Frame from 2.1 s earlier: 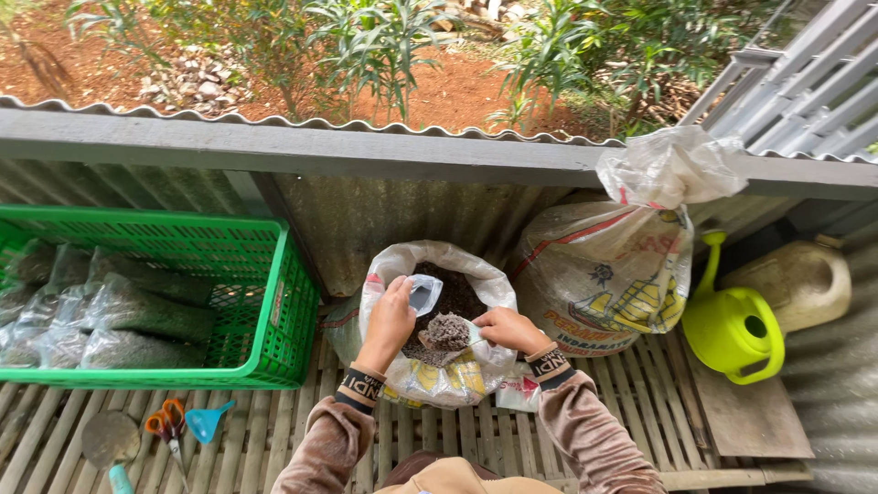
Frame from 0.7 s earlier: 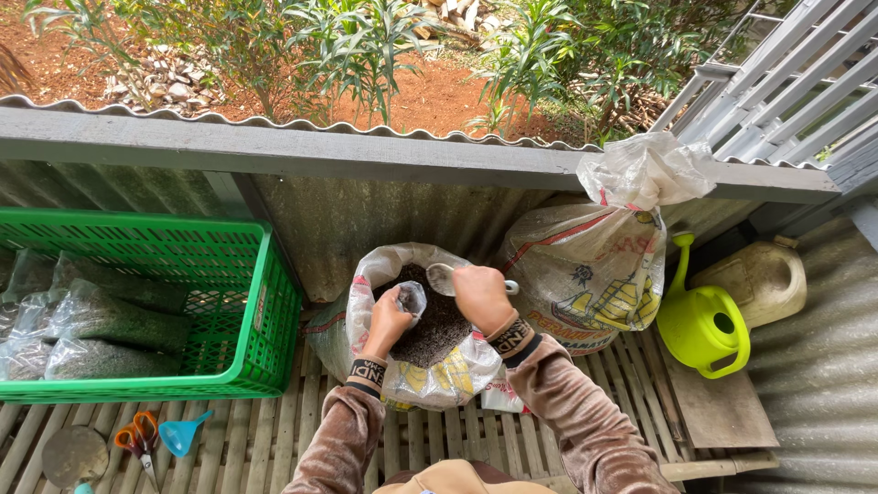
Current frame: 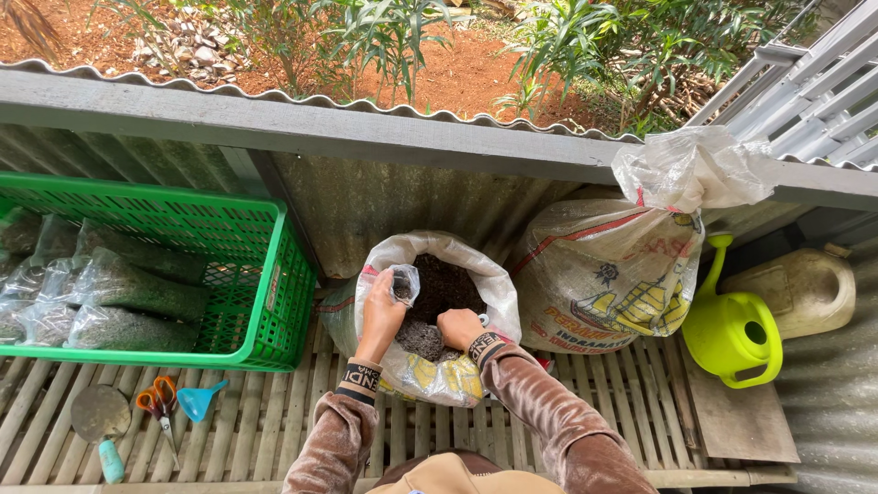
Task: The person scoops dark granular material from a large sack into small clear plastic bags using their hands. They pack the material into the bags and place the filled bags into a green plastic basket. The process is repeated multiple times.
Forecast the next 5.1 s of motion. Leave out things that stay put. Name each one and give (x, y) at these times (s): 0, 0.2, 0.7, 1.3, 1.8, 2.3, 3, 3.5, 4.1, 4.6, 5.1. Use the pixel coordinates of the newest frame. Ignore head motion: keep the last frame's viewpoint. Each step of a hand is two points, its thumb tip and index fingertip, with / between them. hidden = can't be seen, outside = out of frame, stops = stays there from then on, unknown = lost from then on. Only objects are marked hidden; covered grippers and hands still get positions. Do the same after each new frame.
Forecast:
small clear plastic bag: (405, 284) (404, 283) (411, 289) (439, 296) (438, 304) (434, 289) (397, 270) (402, 273) (440, 305) (436, 300) (421, 298)
small scoop with mint-green handle: (432, 336) (433, 336) (456, 320) (463, 291) (458, 282) (452, 280) (424, 331) (438, 324) (467, 303) (462, 291) (457, 279)
left hand: (396, 299)/(391, 270) (395, 299)/(391, 270) (398, 304)/(401, 273) (433, 302)/(437, 271) (459, 302)/(452, 273) (428, 299)/(429, 264) (390, 287)/(386, 252) (393, 287)/(389, 252) (437, 311)/(440, 279) (454, 301)/(452, 276) (416, 305)/(415, 272)
right hand: (448, 336)/(451, 333) (442, 345)/(441, 343) (472, 319)/(466, 312) (476, 290)/(477, 296) (453, 289)/(456, 288) (465, 273)/(466, 275) (434, 329)/(424, 325) (452, 323)/(445, 313) (481, 301)/(480, 301) (451, 284)/(456, 282) (464, 271)/(465, 273)

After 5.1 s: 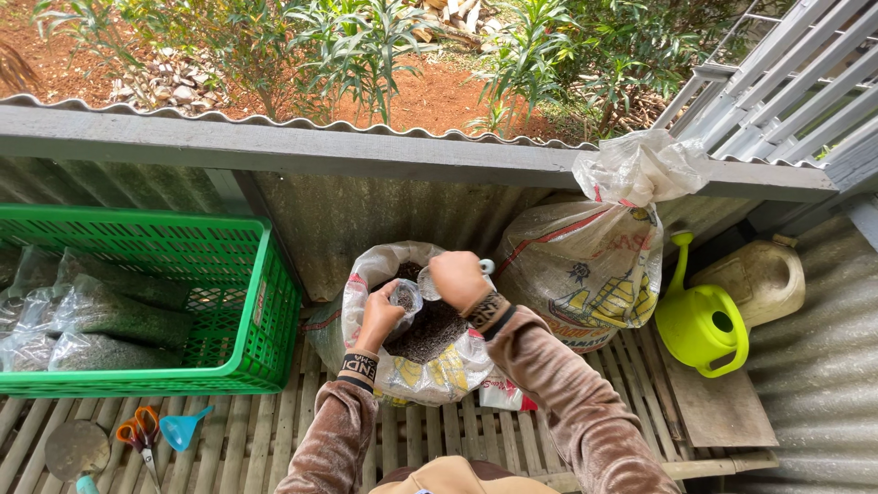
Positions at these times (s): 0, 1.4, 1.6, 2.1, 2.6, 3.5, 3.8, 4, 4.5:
small clear plastic bag: (403, 302) (392, 290) (393, 293) (390, 287) (387, 285) (383, 286) (394, 290) (410, 299) (418, 298)
small scoop with mint-green handle: (436, 281) (471, 305) (471, 310) (470, 324) (440, 318) (424, 316) (443, 302) (441, 300) (436, 288)
left hand: (398, 309)/(397, 278) (387, 304)/(382, 270) (386, 304)/(382, 269) (385, 302)/(380, 268) (383, 301)/(377, 268) (377, 301)/(374, 267) (387, 306)/(389, 272) (407, 309)/(412, 277) (417, 300)/(421, 271)
right hand: (443, 273)/(444, 275) (461, 313)/(465, 313) (457, 327)/(462, 327) (453, 324)/(455, 325) (445, 313)/(447, 315) (438, 315)/(432, 309) (459, 303)/(455, 299) (456, 301)/(452, 301) (436, 274)/(439, 276)

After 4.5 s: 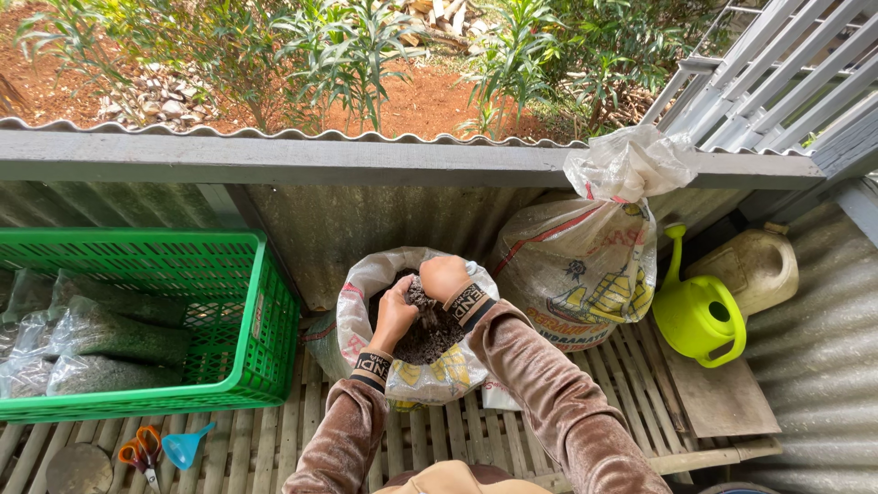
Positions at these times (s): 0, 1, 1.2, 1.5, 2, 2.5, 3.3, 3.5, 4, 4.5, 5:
small clear plastic bag: (413, 301) (401, 303) (401, 304) (394, 302) (387, 285) (380, 288) (415, 309) (418, 306) (397, 300) (388, 277) (384, 274)
small scoop with mint-green handle: (431, 290) (412, 280) (416, 282) (440, 282) (428, 327) (414, 323) (441, 296) (430, 291) (446, 278) (428, 317) (423, 323)
left hand: (411, 303)/(414, 274) (396, 306)/(393, 274) (390, 304)/(387, 272) (383, 309)/(390, 281) (377, 291)/(380, 259) (369, 297)/(371, 264) (413, 306)/(417, 277) (413, 307)/(419, 279) (390, 303)/(391, 272) (382, 285)/(379, 252) (379, 282)/(375, 250)
right hand: (430, 275)/(433, 277) (425, 284)/(426, 285) (426, 283)/(426, 283) (451, 280)/(451, 284) (420, 328)/(426, 327) (429, 322)/(421, 319) (456, 297)/(451, 295) (436, 293)/(437, 295) (455, 282)/(456, 285) (413, 323)/(416, 327) (412, 332)/(415, 334)

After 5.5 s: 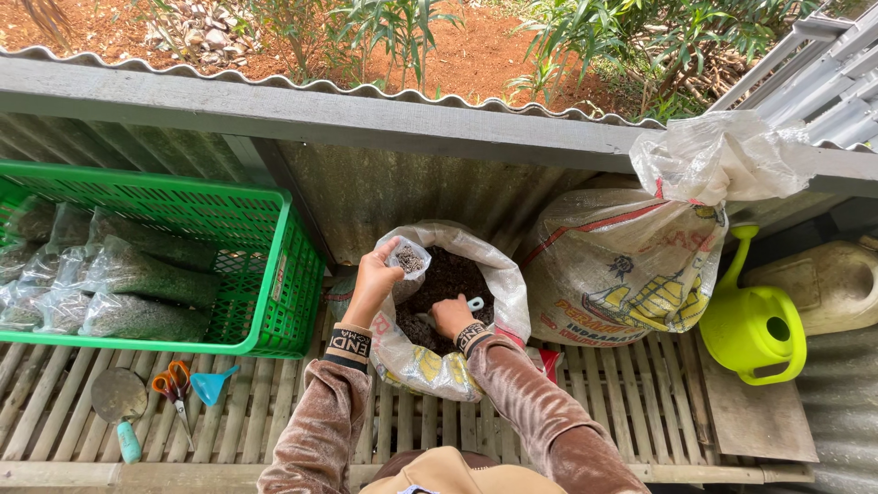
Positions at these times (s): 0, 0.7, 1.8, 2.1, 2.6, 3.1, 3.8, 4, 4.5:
small clear plastic bag: (406, 265) (410, 267) (428, 290) (420, 286) (421, 290) (424, 283) (436, 289) (437, 295) (448, 278)
small scoop with mint-green handle: (457, 313) (439, 316) (450, 272) (442, 275) hidden hidden hidden hidden (471, 331)
left hand: (400, 274)/(397, 236) (402, 270)/(402, 236) (435, 292)/(440, 256) (421, 288)/(424, 254) (410, 290)/(416, 268) (406, 277)/(418, 256) (431, 267)/(438, 263) (442, 260)/(447, 252) (410, 271)/(419, 272)
right hand: (437, 319)/(437, 320) (457, 310)/(450, 308) (450, 270)/(454, 271) (438, 283)/(440, 286) (469, 307)/(471, 307) (447, 262)/(449, 264) (453, 276)/(461, 254) (454, 262)/(455, 257) (469, 256)/(462, 251)

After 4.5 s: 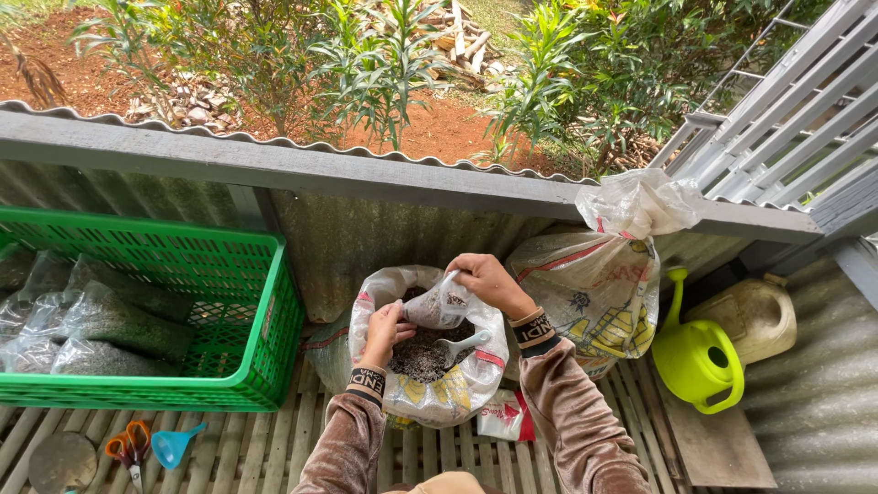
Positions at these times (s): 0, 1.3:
small clear plastic bag: (435, 306) (418, 328)
right hand: (454, 277)/(448, 275) (429, 305)/(436, 303)

